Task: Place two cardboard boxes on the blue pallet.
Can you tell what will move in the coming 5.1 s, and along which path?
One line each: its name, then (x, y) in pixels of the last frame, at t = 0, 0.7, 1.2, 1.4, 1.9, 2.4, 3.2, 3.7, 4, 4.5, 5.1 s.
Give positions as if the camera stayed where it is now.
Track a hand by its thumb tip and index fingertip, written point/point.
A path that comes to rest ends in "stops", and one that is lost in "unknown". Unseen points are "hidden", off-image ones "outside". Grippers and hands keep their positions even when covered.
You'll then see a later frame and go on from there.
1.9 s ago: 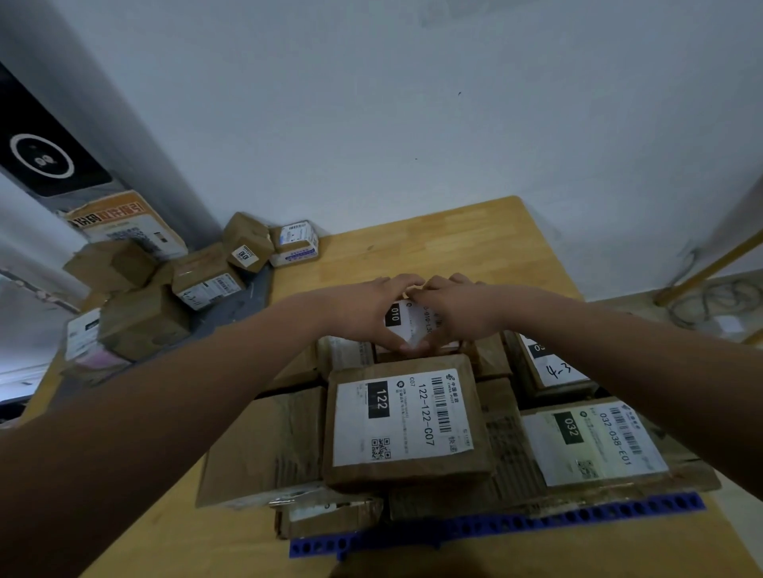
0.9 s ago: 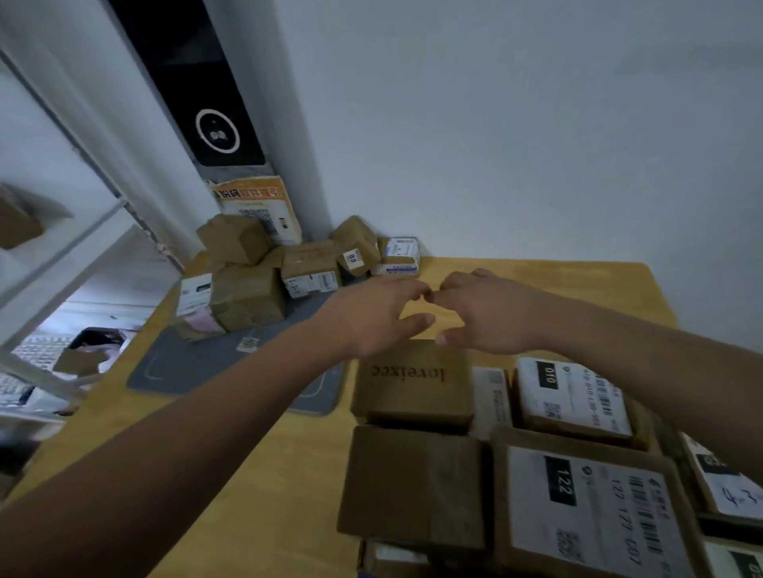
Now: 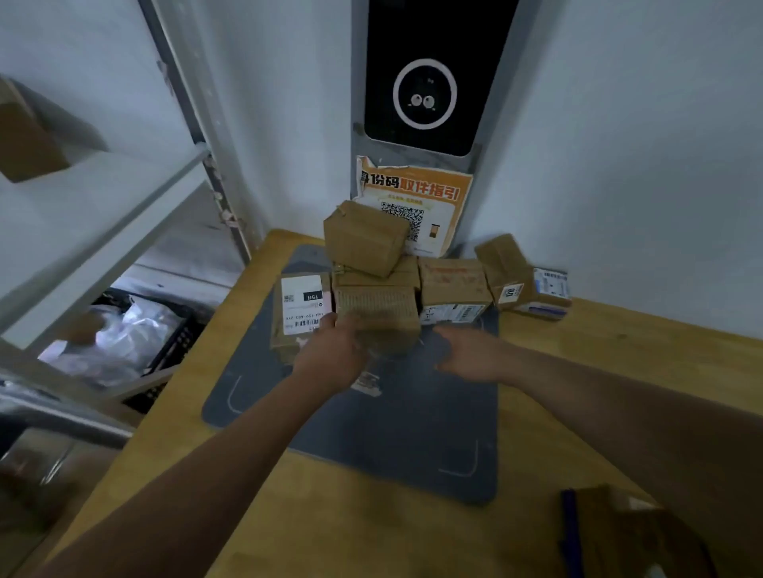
cardboard box with handwritten 122 label: (377, 316) (392, 338) (552, 322) (688, 338) outside outside outside outside outside outside outside
left hand: (364, 349)/(353, 319) (377, 337)/(356, 304) (552, 297)/(534, 278) (724, 306)/(697, 277) outside outside outside outside outside outside outside
right hand: (438, 364)/(435, 346) (412, 324)/(418, 311) (620, 281)/(614, 298) outside outside outside outside outside outside outside outside

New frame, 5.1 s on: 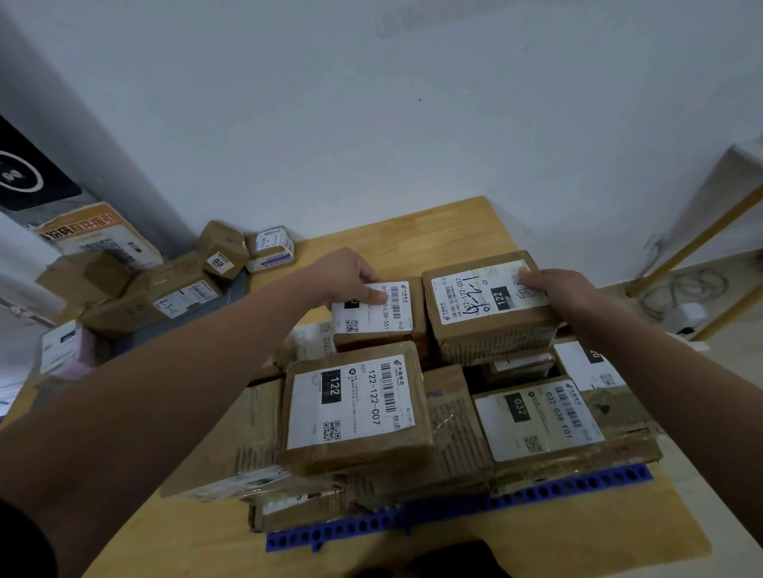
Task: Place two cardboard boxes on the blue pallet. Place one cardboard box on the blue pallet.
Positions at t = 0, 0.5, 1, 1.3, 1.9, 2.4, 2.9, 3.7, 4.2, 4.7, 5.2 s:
cardboard box with handwritten 122 label: (489, 306) (487, 305) (480, 300) (452, 305) (440, 309) (439, 309) (423, 303) stops
cardboard box with 010 label: (377, 312) (362, 299) (330, 310) stops
left hand: (386, 300)/(386, 290) (366, 276)/(365, 270) (338, 291)/(339, 279) (342, 296)/(340, 282) (341, 298)/(340, 285) (354, 278)/(354, 281) (349, 282)/(348, 264) (123, 320)/(132, 295) (50, 369)/(56, 355) (81, 347)/(55, 340) (86, 369)/(44, 359)
right hand: (515, 269)/(512, 291) (515, 267)/(511, 293) (513, 263)/(510, 288) (484, 267)/(485, 293) (467, 277)/(468, 290) (465, 273)/(465, 279) (450, 271)/(472, 244) (104, 313)/(124, 277) (37, 363)/(63, 338) (72, 379)/(93, 369) (89, 365)/(114, 356)

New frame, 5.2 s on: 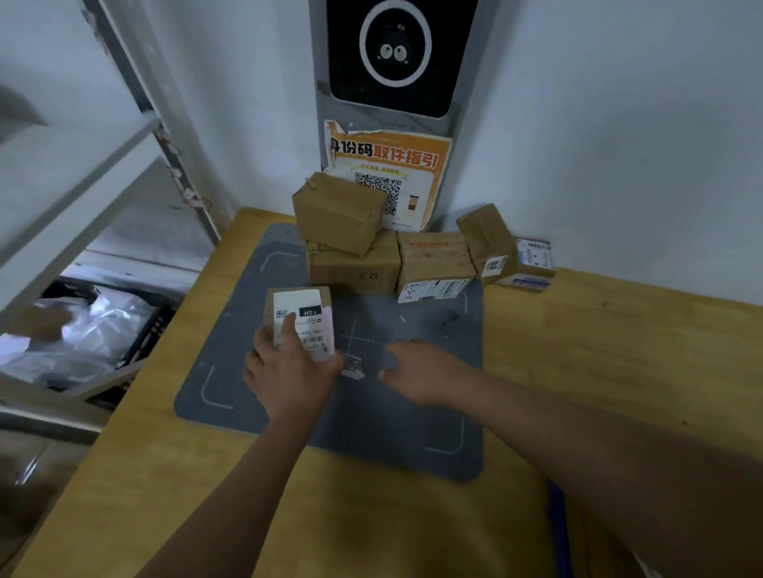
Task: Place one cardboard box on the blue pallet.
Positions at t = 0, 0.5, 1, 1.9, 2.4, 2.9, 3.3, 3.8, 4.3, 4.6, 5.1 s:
cardboard box with 15H label and pink patch: (300, 325) (515, 256) outside outside outside outside outside outside outside outside outside
left hand: (339, 354)/(289, 316) (565, 331)/(518, 286) outside outside outside outside outside outside outside outside outside
right hand: (380, 368)/(389, 357) (544, 262)/(531, 263) outside outside outside outside outside outside outside outside outside

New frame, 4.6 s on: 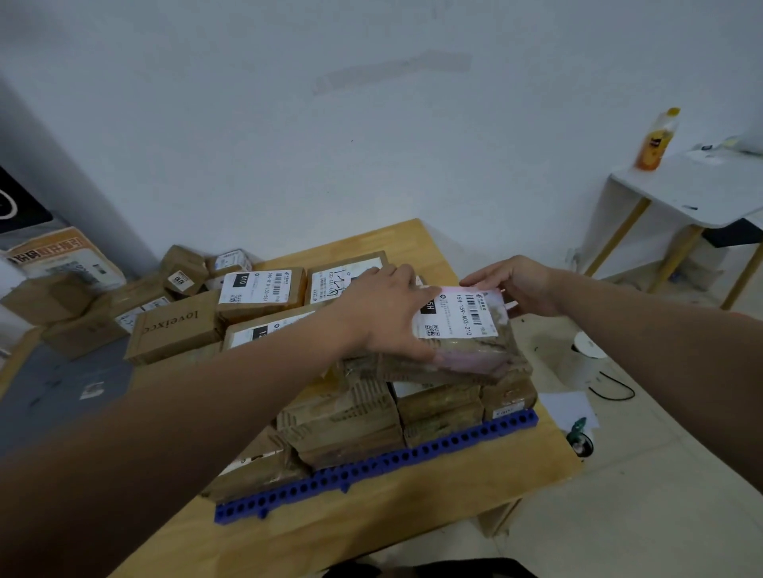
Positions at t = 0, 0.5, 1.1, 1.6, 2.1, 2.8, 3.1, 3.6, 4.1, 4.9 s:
cardboard box with 15H label and pink patch: (453, 330) (432, 326) (444, 333) (445, 337) (444, 339) stops
left hand: (439, 351)/(439, 276) (431, 345)/(411, 278) (444, 366)/(422, 292) (437, 353)/(418, 295) (437, 323)/(419, 295) (285, 259)/(288, 240) (144, 258)/(151, 250) (96, 324)/(102, 320) (68, 289)/(37, 287) (59, 305)/(28, 289)
right hand: (477, 292)/(461, 291) (448, 288)/(446, 293) (460, 293)/(455, 294) (455, 293)/(452, 300) (440, 285)/(441, 290) (300, 242)/(302, 233) (163, 255)/(169, 250) (132, 291)/(138, 291) (145, 300)/(157, 305) (146, 285)/(154, 289)

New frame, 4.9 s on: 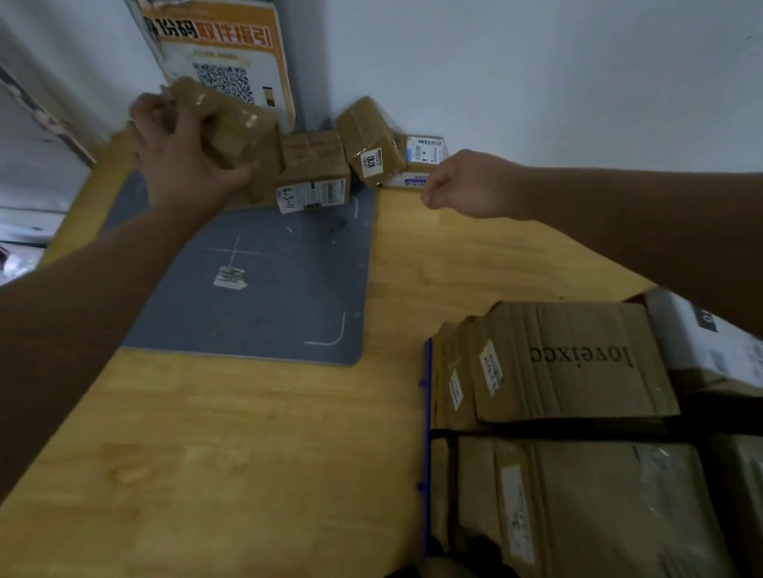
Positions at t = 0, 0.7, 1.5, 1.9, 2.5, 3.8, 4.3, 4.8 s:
plain brown box with white shipping label: (221, 129) (657, 68) outside outside outside outside outside outside
left hand: (255, 164)/(208, 111) (680, 163)/(642, 23) outside outside outside outside outside outside
right hand: (424, 199)/(421, 205) outside/(662, 60) outside outside outside outside outside outside

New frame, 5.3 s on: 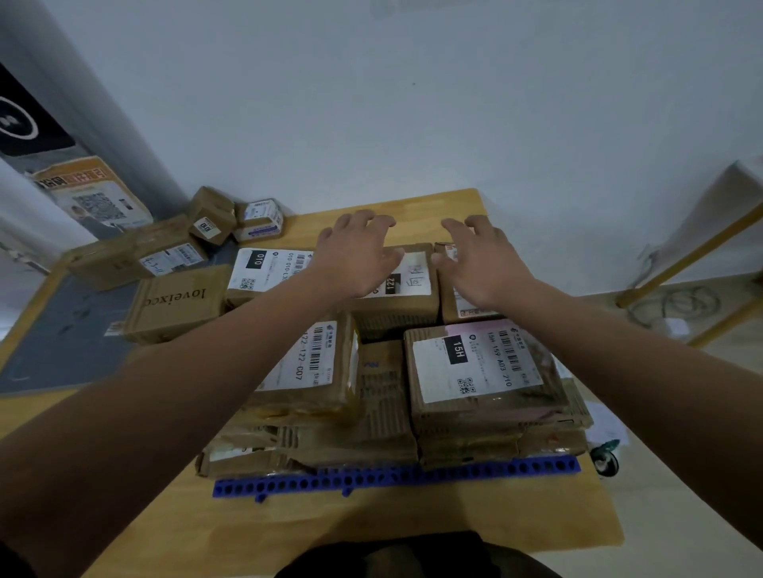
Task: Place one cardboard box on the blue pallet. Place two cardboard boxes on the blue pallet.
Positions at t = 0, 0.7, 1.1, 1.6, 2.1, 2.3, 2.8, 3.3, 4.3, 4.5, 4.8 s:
small brown box with small sticker: (211, 216) (211, 216) (211, 216) (211, 216) (211, 216) (211, 216) (212, 217) (229, 231) (206, 218) (210, 202) (232, 157)
small box with white and purple label: (259, 219) (259, 219) (259, 219) (259, 219) (259, 219) (259, 217) (275, 228) (287, 248) (257, 188) (270, 173) (306, 144)
left hand: (399, 245)/(390, 216) (177, 235)/(185, 217) (83, 276)/(103, 259) (103, 280)/(116, 272) (148, 263)/(157, 243) (169, 253)/(179, 230) (209, 237)/(212, 210) (236, 243)/(233, 239) (195, 217)/(182, 203) (199, 202)/(184, 179) (226, 170)/(201, 129)
right hand: (436, 251)/(448, 218) (196, 236)/(204, 208) (108, 253)/(115, 246) (172, 242)/(180, 232) (228, 227)/(241, 217) (241, 234)/(255, 209) (254, 242)/(270, 222) (271, 257)/(291, 225) (224, 196)/(240, 152) (240, 183)/(256, 138) (267, 164)/(305, 115)

